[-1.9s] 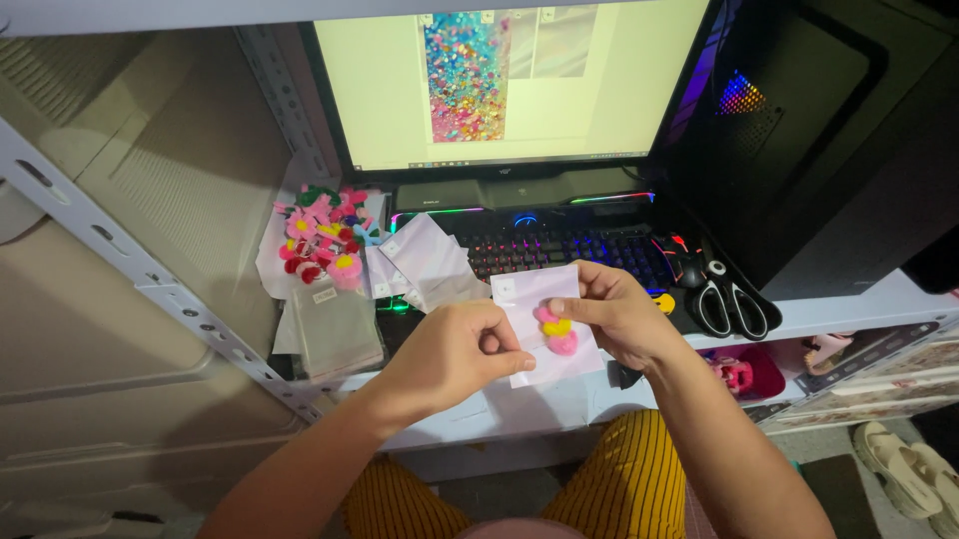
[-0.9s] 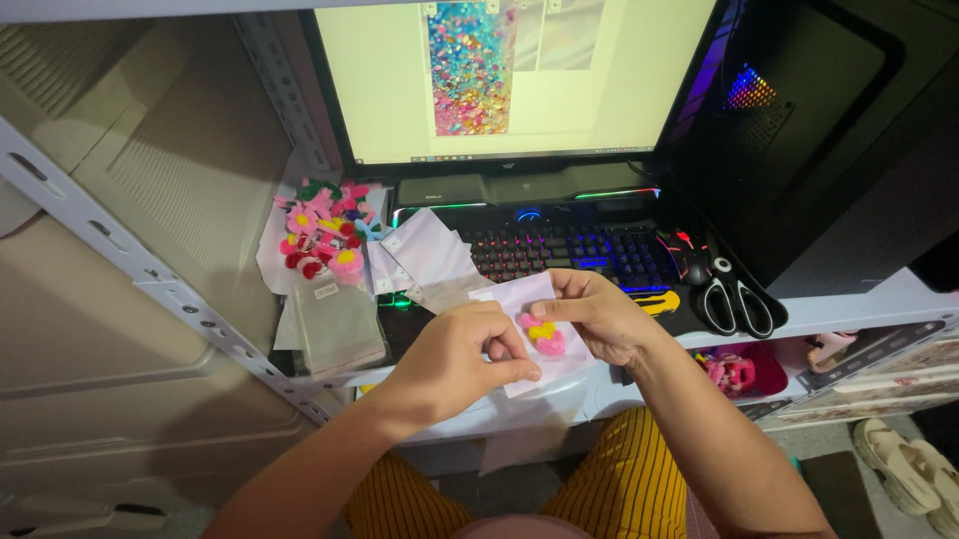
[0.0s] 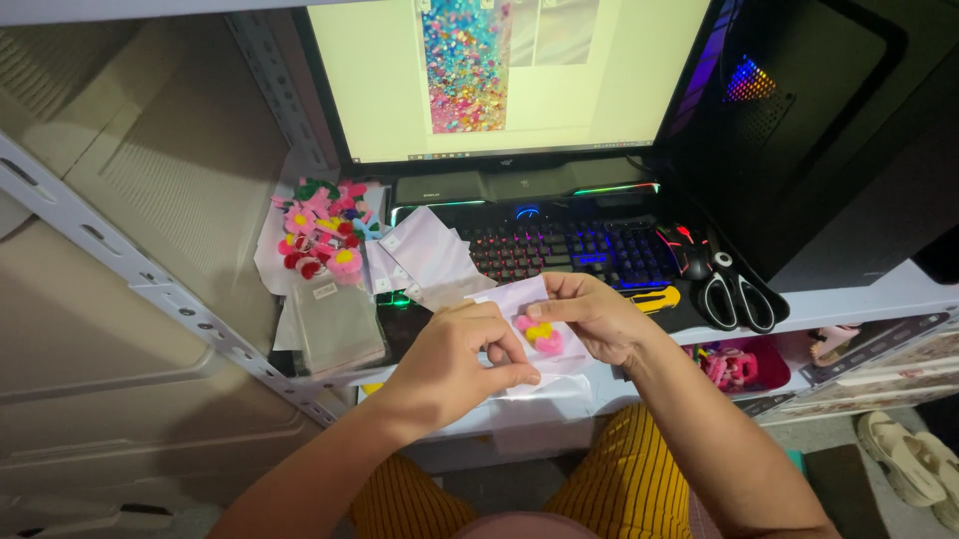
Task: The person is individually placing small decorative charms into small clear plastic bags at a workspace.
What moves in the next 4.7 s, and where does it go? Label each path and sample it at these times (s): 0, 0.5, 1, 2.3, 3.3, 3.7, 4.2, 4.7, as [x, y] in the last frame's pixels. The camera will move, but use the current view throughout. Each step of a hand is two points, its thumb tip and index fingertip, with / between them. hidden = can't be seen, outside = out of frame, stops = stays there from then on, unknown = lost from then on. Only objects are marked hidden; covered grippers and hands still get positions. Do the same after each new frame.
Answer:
lilac card with pink and yellow heart charm: [532, 331] [534, 328] [534, 331] [565, 382] [574, 410] [655, 346] stops
small clear plastic bag: [542, 416] [546, 421] [547, 418] [540, 340] [550, 353] [557, 379] [551, 395] [550, 396]
left hand: [535, 373]/[518, 367] [540, 378]/[522, 367] [546, 385]/[529, 377] [535, 376]/[532, 362] [523, 388]/[525, 390] [520, 385]/[517, 389] [526, 391]/[529, 394] [535, 398]/[523, 404]
right hand: [526, 315]/[515, 300] [528, 315]/[515, 305] [522, 314]/[513, 309] [578, 370]/[588, 352] [586, 405]/[602, 381] [683, 340]/[688, 325] [675, 340]/[682, 323] [673, 341]/[681, 323]

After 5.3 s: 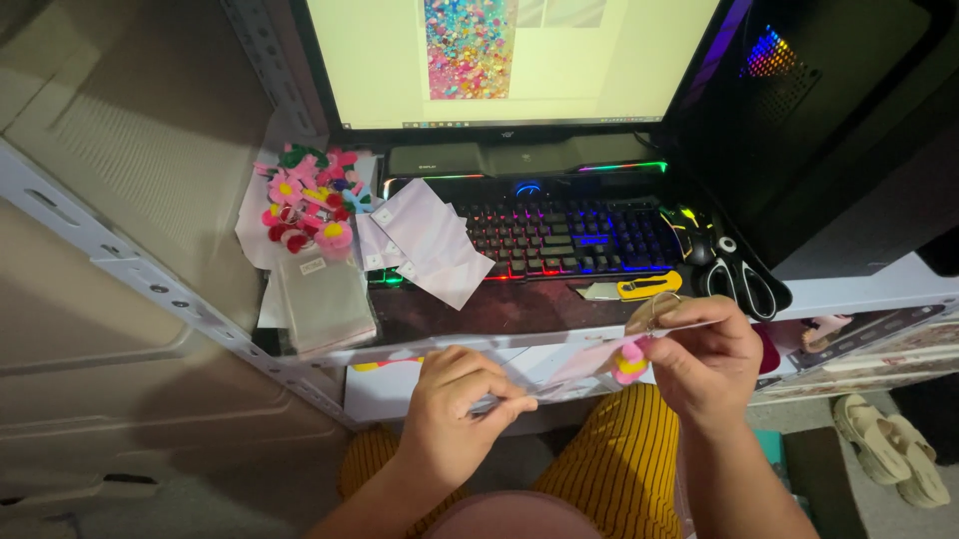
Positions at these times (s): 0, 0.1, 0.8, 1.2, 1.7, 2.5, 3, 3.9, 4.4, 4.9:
lilac card with pink and yellow heart charm: [625, 355] [622, 360] [577, 349] [565, 340] [552, 328] [549, 320] [543, 323] [525, 362] [524, 380] [523, 380]
small clear plastic bag: [551, 392] [551, 393] [551, 406] [552, 415] [537, 410] [540, 396] [534, 401] [522, 407] [517, 419] [515, 419]
left hand: [537, 397]/[512, 405] [537, 397]/[512, 405] [539, 408]/[508, 407] [539, 403]/[502, 411] [530, 397]/[497, 409] [528, 391]/[523, 395] [529, 390]/[526, 363] [517, 380]/[513, 377] [519, 384]/[511, 387] [518, 383]/[511, 385]
right hand: [645, 351]/[667, 322] [646, 357]/[665, 325] [599, 346]/[611, 310] [583, 335]/[592, 304] [568, 310]/[584, 307] [566, 299]/[578, 289] [561, 301]/[588, 311] [534, 357]/[546, 342] [529, 384]/[539, 362] [538, 376]/[542, 361]

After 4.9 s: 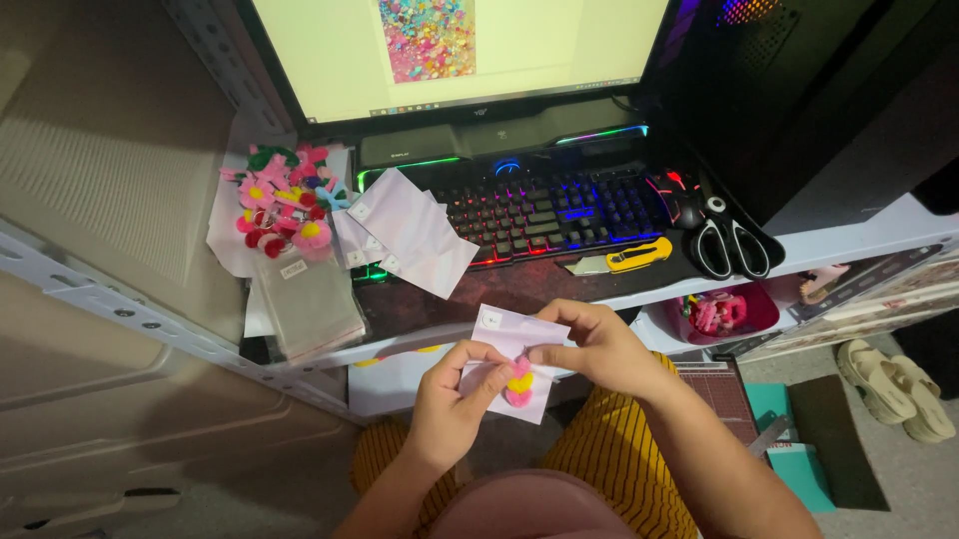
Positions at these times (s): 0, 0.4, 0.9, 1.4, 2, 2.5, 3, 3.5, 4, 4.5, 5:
lilac card with pink and yellow heart charm: [514, 364] [513, 372] [516, 377] [511, 386] [507, 362] [521, 371] [521, 374] [522, 384] [539, 396] [534, 405] [531, 412]
small clear plastic bag: [509, 404] [506, 408] [506, 412] [504, 420] [509, 405] [522, 406] [523, 409] [523, 410] [543, 411] [536, 413] [531, 417]
left hand: [509, 368]/[503, 370] [510, 371]/[505, 371] [514, 374]/[506, 375] [517, 375]/[510, 373] [498, 350]/[494, 351] [504, 358]/[503, 350] [502, 350]/[498, 348] [501, 347]/[497, 342] [513, 372]/[499, 348] [508, 365]/[499, 359] [501, 364]/[493, 362]
right hand: [529, 359]/[531, 343] [524, 370]/[518, 354] [519, 394]/[517, 366] [519, 373]/[527, 372] [537, 357]/[536, 346] [556, 356]/[556, 350] [563, 358]/[565, 352] [565, 348]/[568, 346] stops

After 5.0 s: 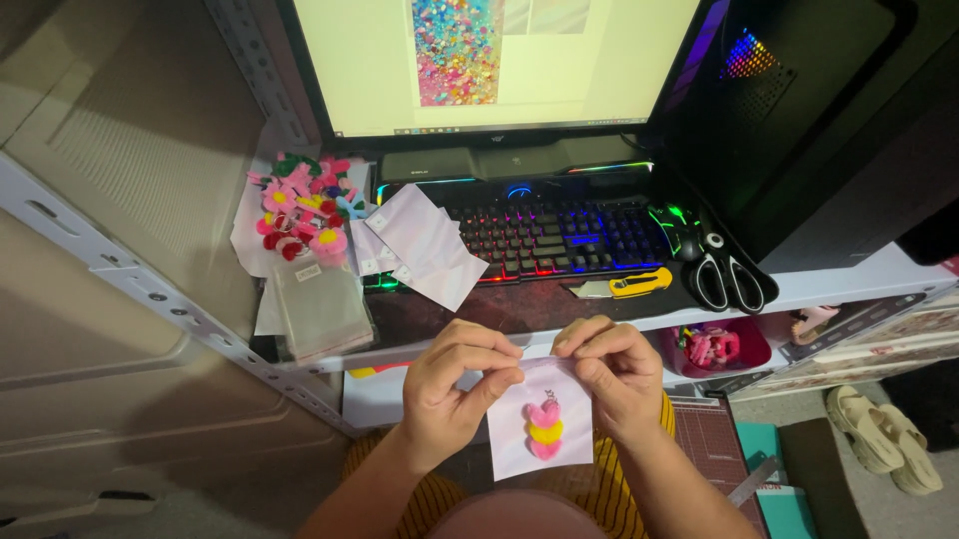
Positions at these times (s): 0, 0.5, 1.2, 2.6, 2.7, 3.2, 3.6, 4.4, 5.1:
lilac card with pink and yellow heart charm: [541, 419] [534, 417] [469, 416] [472, 419] [473, 419] [456, 412] [467, 416] [527, 398] [523, 377]
small clear plastic bag: [541, 424] [534, 421] [469, 419] [472, 427] [473, 427] [456, 415] [468, 419] [527, 398] [523, 371]
left hand: [516, 370]/[509, 368] [511, 368]/[512, 369] [458, 318]/[464, 331] [489, 325]/[479, 334] [485, 325]/[471, 344] [473, 312]/[470, 337] [490, 320]/[493, 329] [512, 346]/[504, 323] [513, 317]/[500, 306]
right hand: [581, 362]/[583, 358] [581, 366]/[581, 359] [522, 393]/[514, 384] [478, 379]/[480, 380] [478, 382]/[480, 382] [500, 369]/[491, 361] [512, 365]/[513, 344] [548, 338]/[542, 333] [572, 321]/[570, 330]

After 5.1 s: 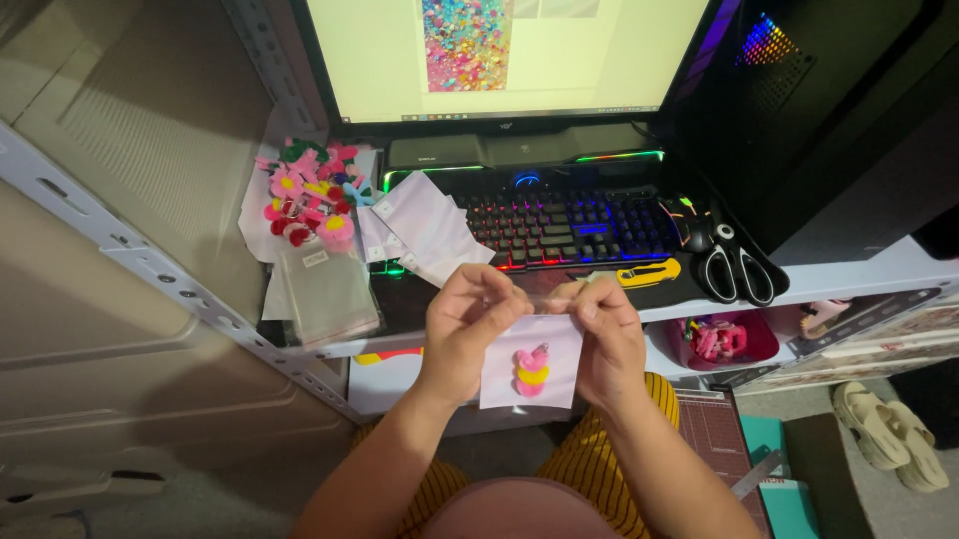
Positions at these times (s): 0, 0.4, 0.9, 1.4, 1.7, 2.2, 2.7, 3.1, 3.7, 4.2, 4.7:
lilac card with pink and yellow heart charm: [530, 362] [536, 358] [533, 365] [533, 371] [533, 368] [533, 366] [531, 370] [531, 368] [524, 363] [416, 337] [502, 360]
small clear plastic bag: [530, 356] [536, 354] [533, 359] [533, 363] [533, 360] [533, 356] [531, 358] [530, 355] [525, 352] [418, 327] [502, 350]
left hand: [521, 302]/[508, 291] [516, 288]/[513, 281] [514, 287]/[512, 278] [515, 287]/[517, 276] [519, 292]/[517, 271] [519, 293]/[527, 291] [518, 293]/[522, 293] [519, 295]/[524, 294] [510, 297]/[516, 293] [442, 269]/[446, 262] [487, 290]/[492, 283]
right hand: [581, 307]/[579, 316] [584, 290]/[580, 303] [584, 286]/[577, 297] [585, 290]/[577, 302] [591, 292]/[584, 301] [596, 288]/[586, 298] [592, 289]/[585, 299] [588, 281]/[580, 289] [580, 285]/[571, 285] [503, 444]/[489, 421] [534, 338]/[528, 322]

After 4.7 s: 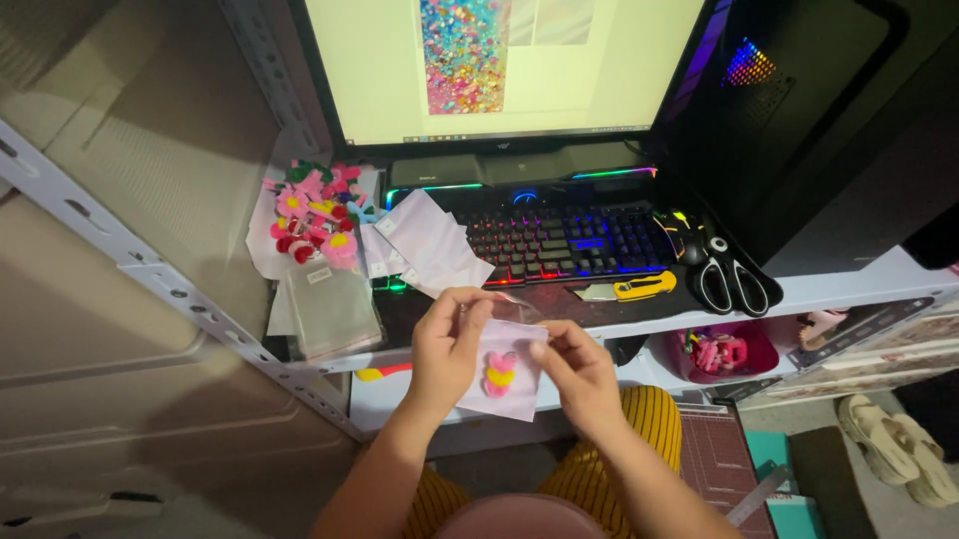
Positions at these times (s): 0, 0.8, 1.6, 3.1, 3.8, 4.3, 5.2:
lilac card with pink and yellow heart charm: [502, 371] [529, 381] [538, 401] [543, 403] [546, 408] [581, 368] [552, 364]
small clear plastic bag: [502, 361] [528, 370] [536, 393] [540, 397] [543, 402] [579, 358] [552, 352]
left hand: [486, 302]/[491, 296] [473, 300]/[504, 313] [534, 364]/[537, 353] [537, 382]/[535, 365] [530, 371]/[519, 371] [414, 416]/[416, 414] [478, 344]/[490, 337]
right hand: [533, 349]/[527, 333] [555, 322]/[556, 316] [530, 360]/[539, 353] [527, 376]/[539, 367] [531, 372]/[540, 366] [607, 318]/[613, 318] [596, 303]/[604, 327]

